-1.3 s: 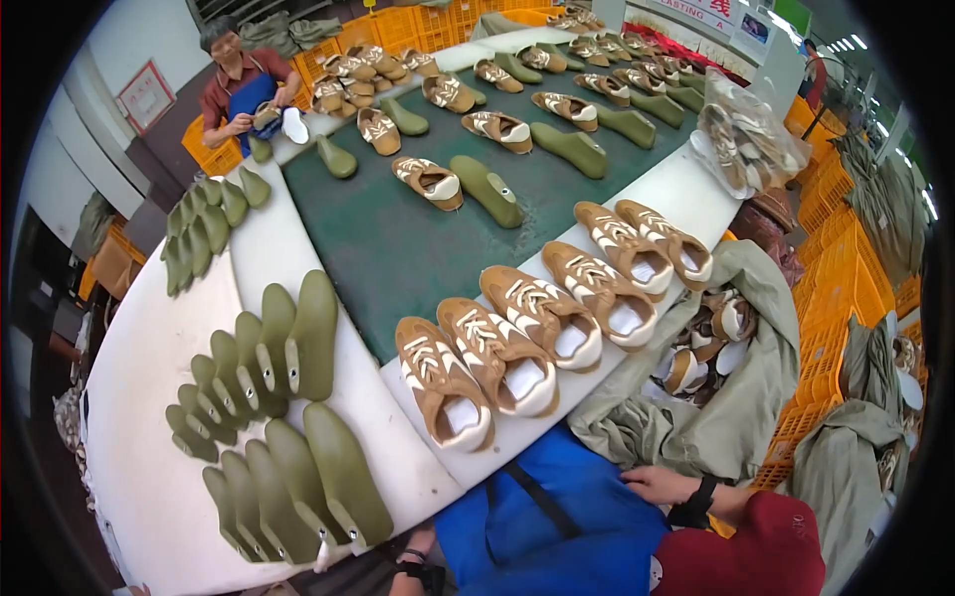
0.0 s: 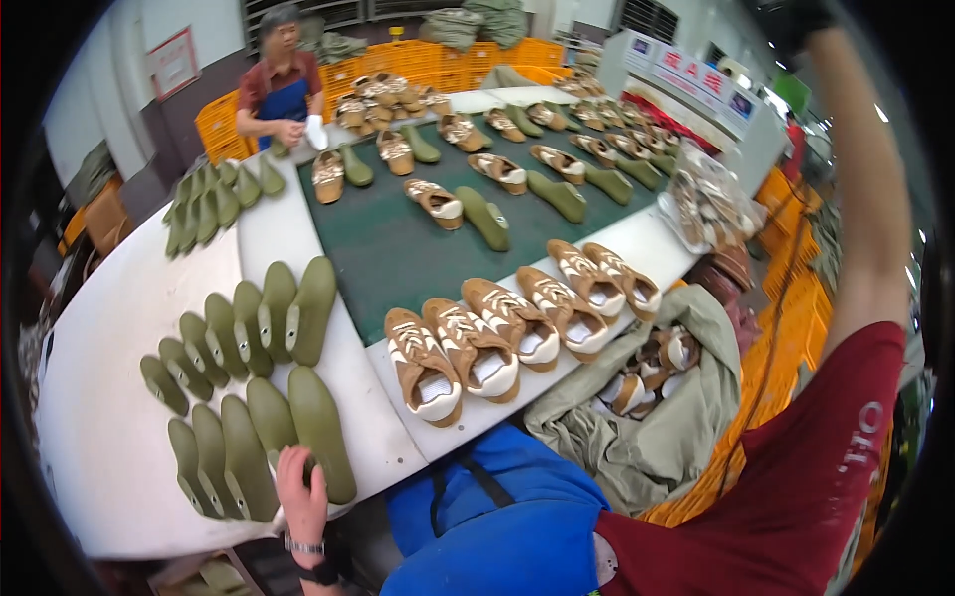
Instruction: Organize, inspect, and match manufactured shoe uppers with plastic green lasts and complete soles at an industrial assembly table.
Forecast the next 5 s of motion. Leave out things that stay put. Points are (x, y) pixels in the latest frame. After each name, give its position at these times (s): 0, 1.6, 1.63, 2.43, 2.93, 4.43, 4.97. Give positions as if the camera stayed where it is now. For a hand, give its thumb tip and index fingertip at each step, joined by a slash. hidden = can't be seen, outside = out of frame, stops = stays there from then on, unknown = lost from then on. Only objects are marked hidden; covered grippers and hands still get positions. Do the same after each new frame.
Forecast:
green plastic shoe last: (310, 310) (308, 304) (309, 307) (407, 259) (430, 243) (470, 240) (470, 240)
brown and white shoe upper: (422, 365) (422, 365) (422, 365) (422, 365) (422, 365) (465, 355) (466, 360)
left hand: (311, 481)/(302, 463) (334, 460)/(323, 446) (333, 461)/(322, 447) (329, 457)/(315, 440) (321, 460)/(311, 448) (447, 435)/(434, 394) (438, 443)/(427, 404)
right hand: outside (295, 353)/(298, 344) (302, 353)/(305, 345) (431, 279)/(427, 281) (458, 257)/(443, 249) (642, 429)/(642, 428) (613, 397)/(619, 399)

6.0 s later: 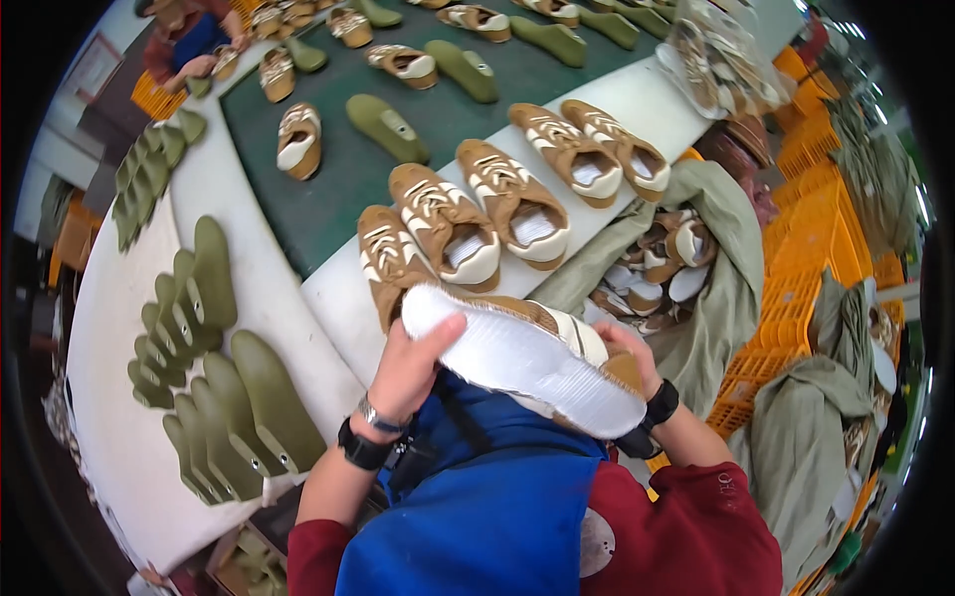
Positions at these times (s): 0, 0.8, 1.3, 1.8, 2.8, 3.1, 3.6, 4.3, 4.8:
brown and white shoe upper: (522, 359) (638, 300) (640, 278) stops
brown and white shoe upper: hidden hidden (623, 340) (604, 338) (622, 315) (597, 326) (582, 335) (635, 330) (592, 318)
left hand: (463, 322)/(460, 293) (422, 356)/(429, 338) (430, 367)/(434, 355) (433, 377)/(435, 362) (570, 339)/(560, 305) (537, 337)/(531, 332) (506, 327)/(506, 312) (499, 353)/(502, 336) (491, 378)/(493, 360)
right hand: (609, 329)/(576, 339) (635, 300)/(634, 290) (584, 355)/(578, 333) (589, 345)/(599, 329) (628, 332)/(615, 311) (674, 289)/(651, 281) (670, 328)/(644, 301) (666, 357)/(656, 333) (602, 343)/(591, 336)

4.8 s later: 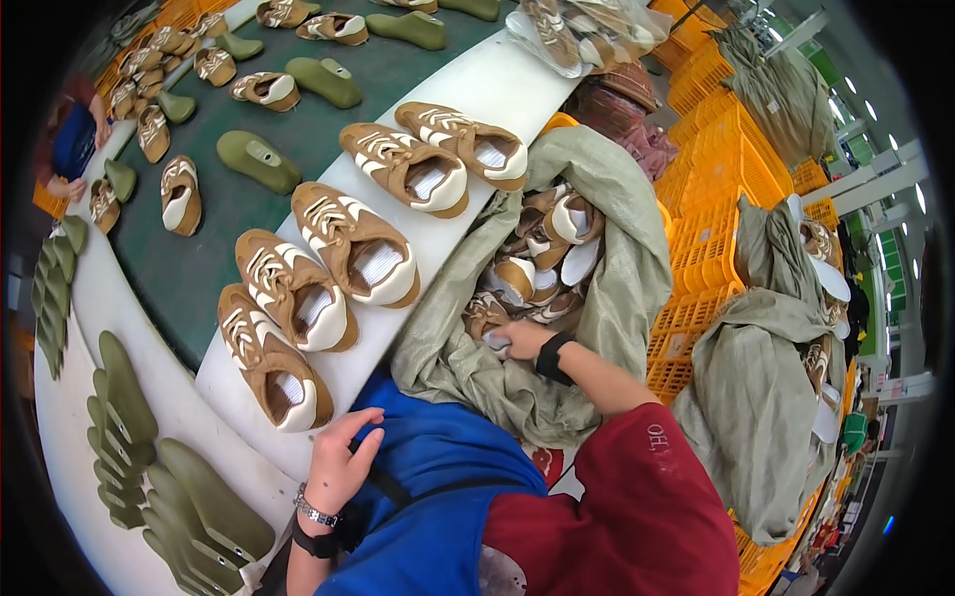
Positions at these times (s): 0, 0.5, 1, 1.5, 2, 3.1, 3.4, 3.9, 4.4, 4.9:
brown and white shoe upper: hidden (522, 262) (364, 313) (251, 419) (257, 423) (498, 332) stops
brown and white shoe upper: hidden hidden hidden hidden hidden (572, 264) (568, 287) (420, 350) (253, 370) (228, 416)
left hand: (379, 435)/(376, 414) (387, 432)/(385, 411) (303, 402)/(288, 356) (187, 372)/(189, 357) (170, 384)/(188, 364) (233, 439)/(238, 444) (293, 434)/(288, 431) (379, 447)/(361, 395) (264, 442)/(275, 384) (182, 436)/(195, 382)
right hand: (508, 344)/(495, 340) (498, 302)/(508, 289) (425, 448)/(447, 424) (349, 508)/(341, 486) (338, 499)/(330, 463) (578, 261)/(585, 269) (584, 302)/(580, 299) (507, 294)/(471, 328) (328, 416)/(305, 346) (324, 446)/(273, 408)

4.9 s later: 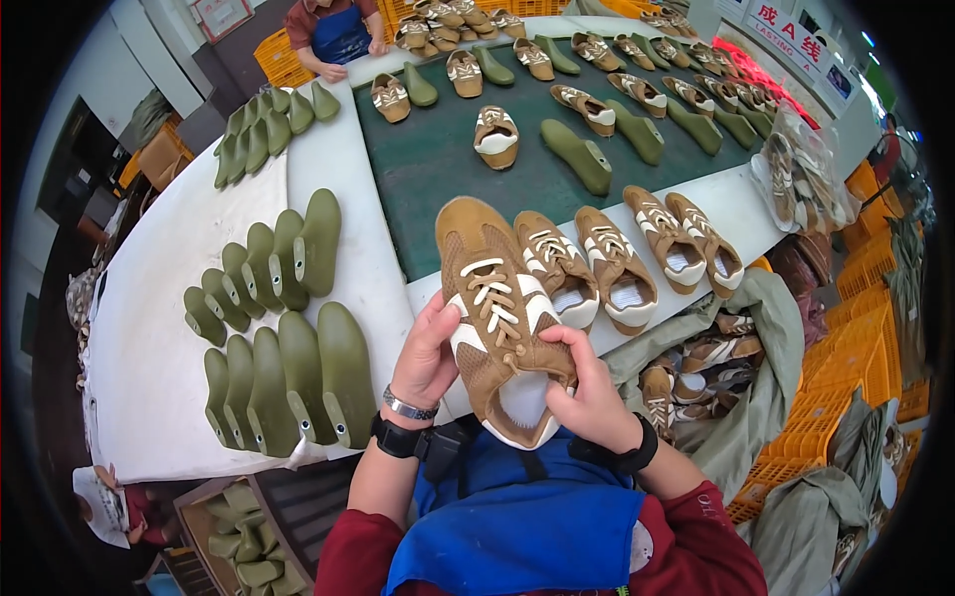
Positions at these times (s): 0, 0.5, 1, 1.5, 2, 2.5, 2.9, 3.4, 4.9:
green plastic shoe last: (346, 372) (346, 372) (346, 372) (346, 372) (346, 372) (384, 346) (426, 215) (447, 185) (514, 166)
brown and white shoe upper: (500, 319) (484, 320) (496, 339) (491, 324) (502, 299) (564, 277) (622, 286) (696, 265) (466, 141)
left hand: (450, 305)/(476, 280) (476, 340)/(471, 295) (517, 358)/(525, 316) (479, 317)/(470, 298) (417, 360)/(392, 328) (386, 391)/(366, 350) (432, 219)/(421, 204) (457, 185)/(446, 173) (319, 410)/(298, 389)
right hand: (556, 385)/(544, 336) (543, 354)/(537, 302) (555, 352)/(541, 298) (541, 360)/(529, 311) (525, 395)/(541, 361) (591, 352)/(620, 333) (634, 365)/(665, 344) (692, 331)/(720, 313) (455, 141)/(451, 125)

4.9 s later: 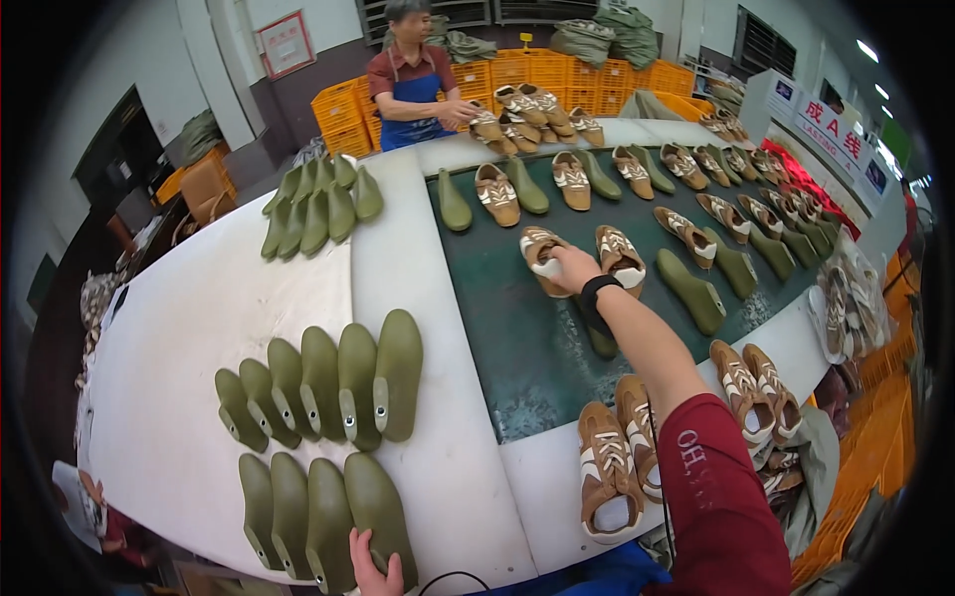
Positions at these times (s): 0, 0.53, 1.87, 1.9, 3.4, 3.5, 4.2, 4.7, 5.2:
green plastic shoe last: (380, 516) (406, 515) (557, 350) stops
brown and white shoe upper: hidden hidden (751, 494) (747, 490) (732, 499) (733, 504) (705, 528) (587, 578) (470, 564)
left hand: (394, 557)/(370, 534) (412, 559)/(382, 520) (510, 517)/(512, 487) (519, 521)/(523, 491) (541, 539)/(543, 511) (548, 540)/(551, 511) (662, 509)/(645, 431) (447, 539)/(453, 523) (381, 498)/(424, 471)
right hand: (556, 275)/(552, 256) (702, 306)/(682, 293) (766, 478)/(766, 486) (766, 481)/(768, 491) (717, 514)/(728, 511) (725, 521)/(735, 516) (730, 514)/(686, 533) (714, 514)/(673, 525) outside

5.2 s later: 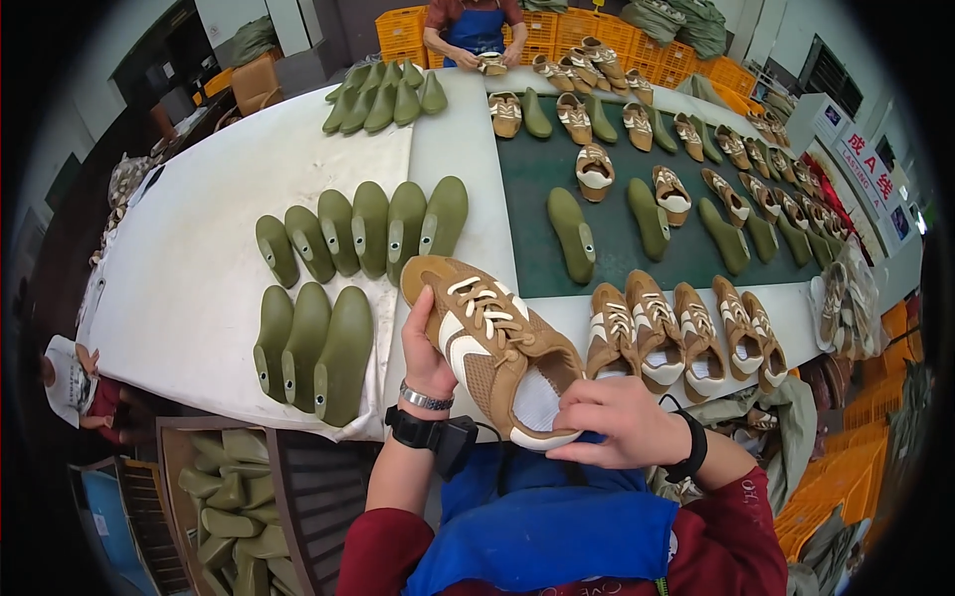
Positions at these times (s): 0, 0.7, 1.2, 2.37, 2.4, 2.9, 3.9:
green plastic shoe last: (443, 221) (443, 221) (441, 226) (481, 251) (481, 256) (496, 290) (504, 281)
green plastic shoe last: (404, 231) (404, 231) (403, 219) (438, 266) (439, 271) (454, 299) (457, 300)
green plastic shoe last: (345, 356) (345, 356) (345, 356) (345, 356) (345, 356) (345, 356) (414, 355)
green plastic shoe last: (306, 346) (306, 346) (306, 346) (306, 346) (306, 346) (306, 346) (367, 335)
green plastic shoe last: (273, 343) (273, 343) (273, 343) (273, 343) (273, 343) (273, 343) (329, 329)
brown and white shoe upper: (492, 349) (629, 327) (597, 179) (532, 172) stops
left hand: (420, 286)/(463, 271) (419, 313)/(403, 282) (437, 238)/(415, 223) (482, 286)/(460, 283) (488, 295)/(467, 290) (468, 323)/(439, 293) (335, 364)/(312, 334)
right hand: (559, 453)/(570, 430) (669, 399)/(682, 380) (625, 184)/(626, 170) (450, 268)/(462, 247) (452, 275)/(465, 255) (468, 305)/(480, 279) (476, 309)/(461, 283)

